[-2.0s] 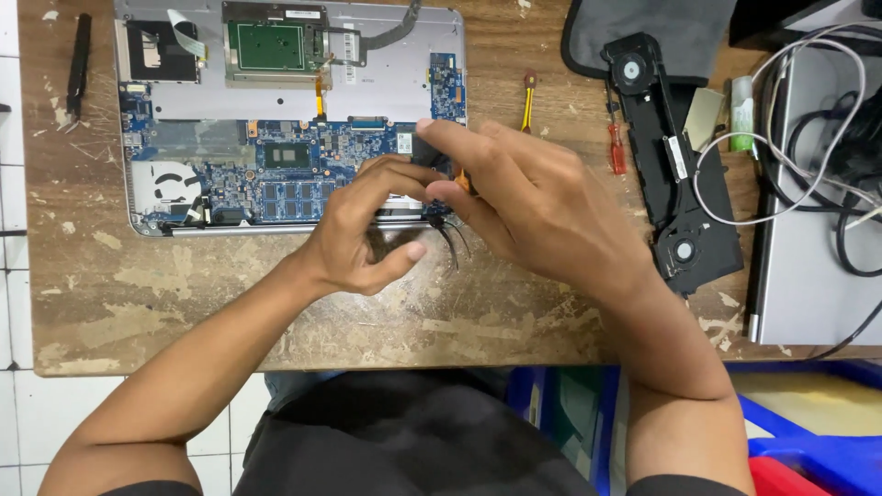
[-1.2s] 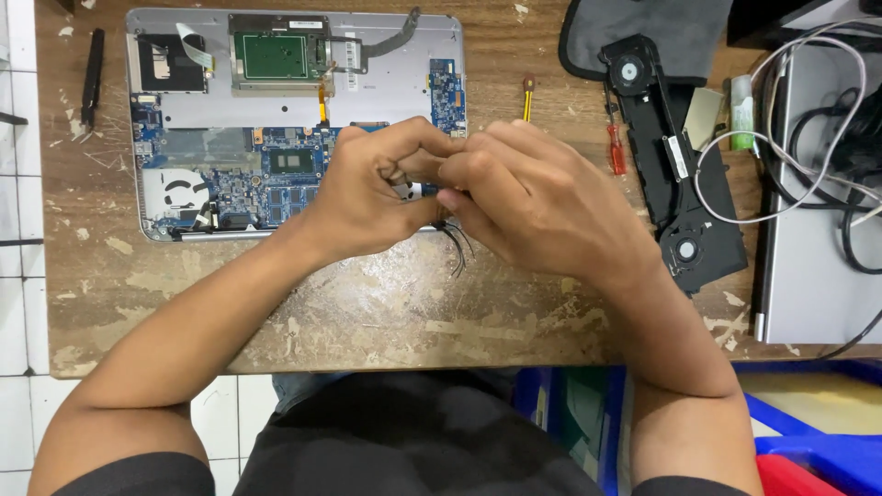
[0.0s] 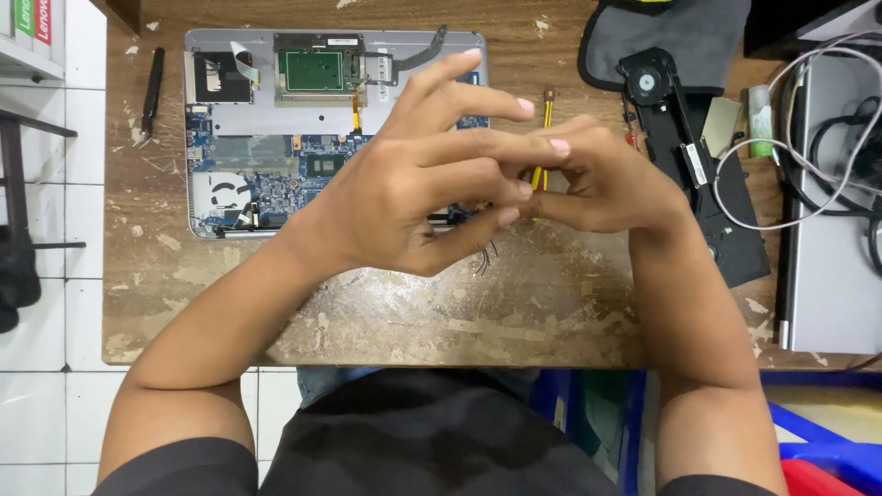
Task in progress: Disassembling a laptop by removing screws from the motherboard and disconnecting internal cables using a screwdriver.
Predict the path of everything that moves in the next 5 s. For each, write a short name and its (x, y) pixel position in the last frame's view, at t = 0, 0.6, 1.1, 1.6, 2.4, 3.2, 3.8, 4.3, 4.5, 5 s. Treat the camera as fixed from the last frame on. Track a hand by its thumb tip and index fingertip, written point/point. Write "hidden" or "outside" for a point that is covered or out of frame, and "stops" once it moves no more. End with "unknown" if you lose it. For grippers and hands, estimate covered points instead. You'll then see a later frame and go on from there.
orange and black screwdriver: (521, 179) (487, 196) (489, 194) (487, 194) (499, 195) (498, 196) (508, 200) (516, 204) (504, 196) (497, 181)
left hand: (514, 202)/(508, 205) (528, 217)/(540, 186) (525, 235)/(523, 186) (521, 231)/(509, 194) (526, 210)/(501, 186) (498, 197)/(519, 189) (522, 213)/(526, 202) (511, 210)/(538, 199) (528, 224)/(513, 195) (525, 219)/(515, 202)
right hand: (507, 198)/(482, 166) (486, 193)/(518, 183) (479, 213)/(509, 187) (477, 201)/(499, 187) (486, 209)/(494, 186) (491, 198)/(463, 201) (508, 208)/(489, 206) (509, 205)/(477, 207) (486, 220)/(518, 188) (493, 219)/(509, 195)

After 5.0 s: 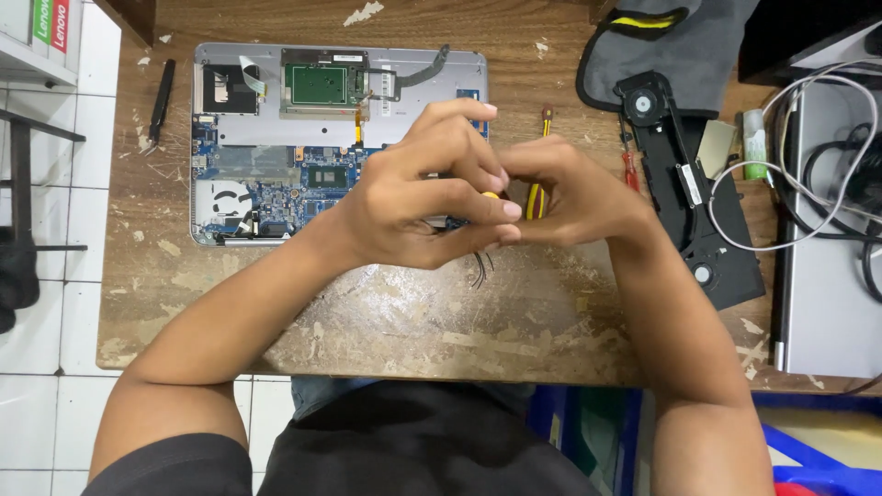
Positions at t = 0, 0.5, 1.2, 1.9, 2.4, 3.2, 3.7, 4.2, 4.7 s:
orange and black screwdriver: (491, 198) (485, 206) (477, 216) (482, 205) (493, 188) (473, 198) (480, 196) (474, 216) (465, 223)
left hand: (516, 235)/(506, 219) (499, 218)/(540, 206) (520, 239)/(514, 212) (516, 244)/(488, 200) (517, 224)/(496, 208) (514, 224)/(508, 187) (508, 234)/(507, 205) (509, 248)/(508, 226) (504, 265)/(503, 225)
right hand: (487, 235)/(504, 212) (503, 204)/(485, 217) (478, 231)/(484, 207) (468, 231)/(473, 191) (470, 218)/(489, 199) (471, 195)/(479, 180) (482, 206)/(468, 206) (474, 210)/(468, 204) (459, 223)/(462, 215)

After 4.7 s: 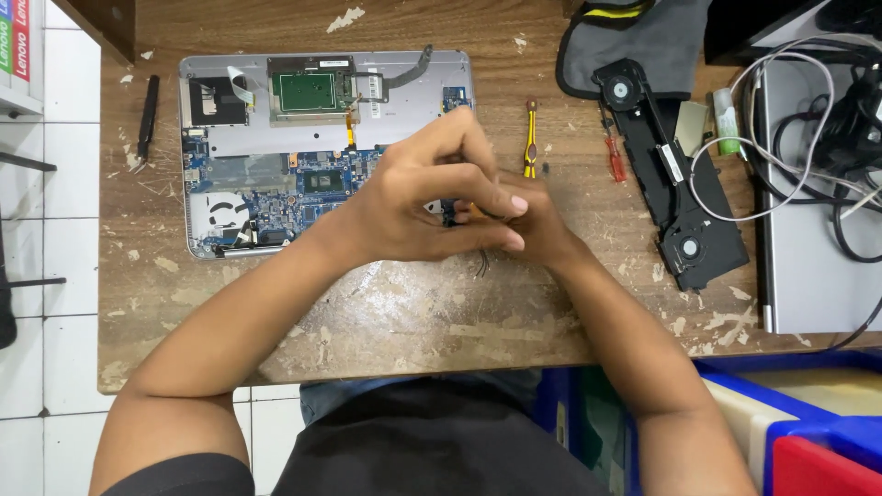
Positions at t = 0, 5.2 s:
left hand: (520, 244)/(517, 206) (484, 206)/(509, 201)
right hand: (462, 215)/(464, 207) (817, 444)/(767, 360)

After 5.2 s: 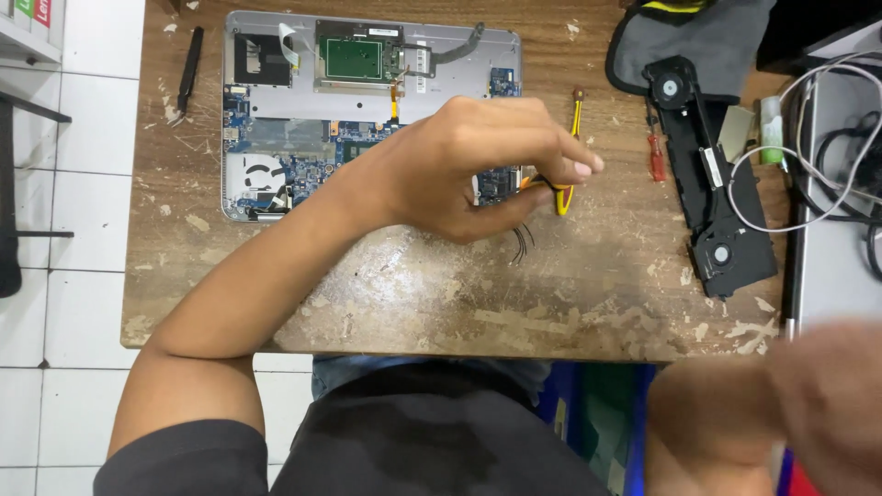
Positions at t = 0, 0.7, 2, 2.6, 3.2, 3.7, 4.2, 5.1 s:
orange and black screwdriver: (543, 182) (573, 169) (561, 177) (558, 178) (552, 181) (560, 178) (569, 184) (588, 180)
left hand: (550, 185)/(582, 181) (582, 205)/(581, 184) (573, 210)/(591, 172) (568, 188)/(598, 179) (571, 202)/(587, 175) (573, 210)/(582, 168) (564, 204)/(581, 184) (560, 189)/(589, 189)
right hand: (872, 453)/(811, 368) (525, 189)/(535, 199) (519, 194)/(503, 164) (505, 198)/(491, 173) (522, 204)/(511, 192) (498, 194)/(496, 168) (499, 197)/(499, 183) (522, 211)/(516, 203)

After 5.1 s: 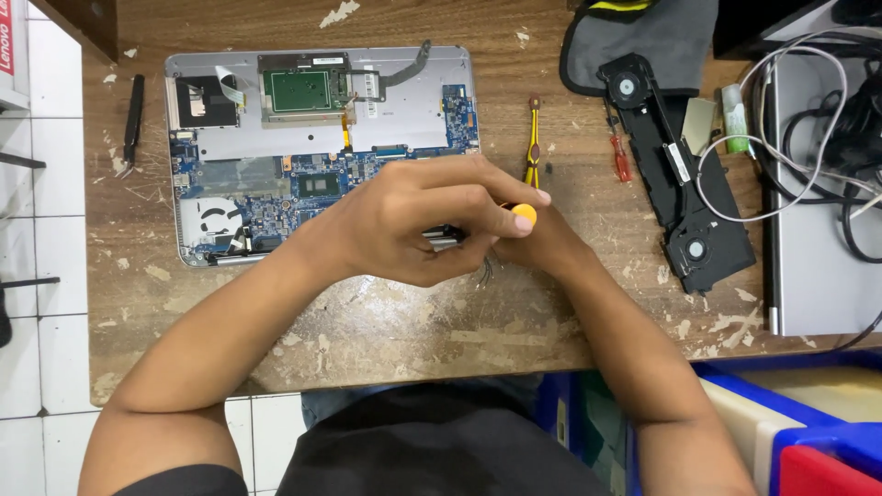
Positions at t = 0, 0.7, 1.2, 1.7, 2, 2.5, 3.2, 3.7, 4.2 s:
orange and black screwdriver: (521, 218) (496, 222) (501, 223) (515, 207) (525, 199) (514, 205) (488, 219) (511, 217) (511, 203)
left hand: (497, 226)/(520, 229) (507, 249)/(529, 218) (507, 238)/(537, 221) (513, 237)/(528, 220) (510, 228)/(540, 216) (516, 233)/(531, 218) (503, 233)/(521, 209) (504, 224)/(523, 214) (508, 232)/(516, 219)
right hand: (487, 229)/(481, 222) (455, 218)/(447, 185) (468, 221)/(461, 202) (467, 219)/(459, 203) (463, 215)/(449, 194) (465, 217)/(454, 205) (471, 222)/(459, 218) (467, 217)/(458, 208) (465, 216)/(456, 203)

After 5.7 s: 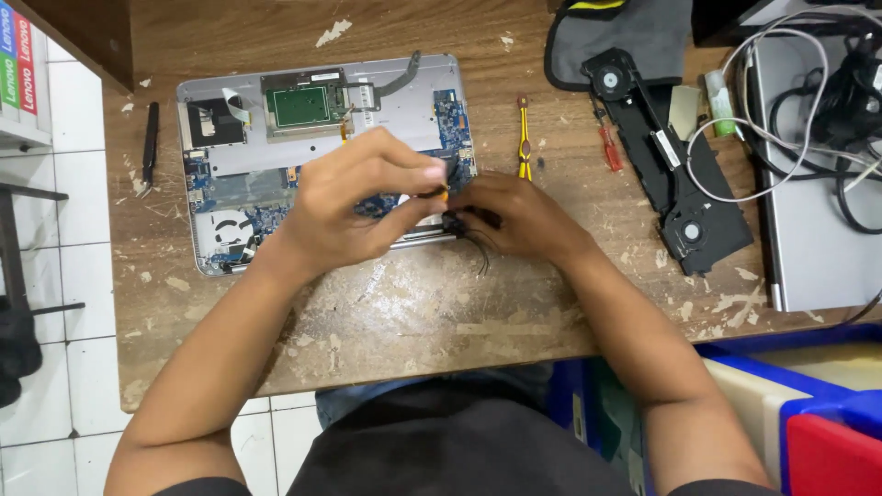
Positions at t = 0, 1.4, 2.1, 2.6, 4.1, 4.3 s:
orange and black screwdriver: (440, 194) (378, 202) (375, 202) (370, 208) (338, 177) (351, 178)
left hand: (441, 205)/(435, 180) (384, 216)/(355, 193) (385, 217)/(356, 194) (383, 219)/(352, 200) (338, 187)/(297, 164) (350, 190)/(311, 165)

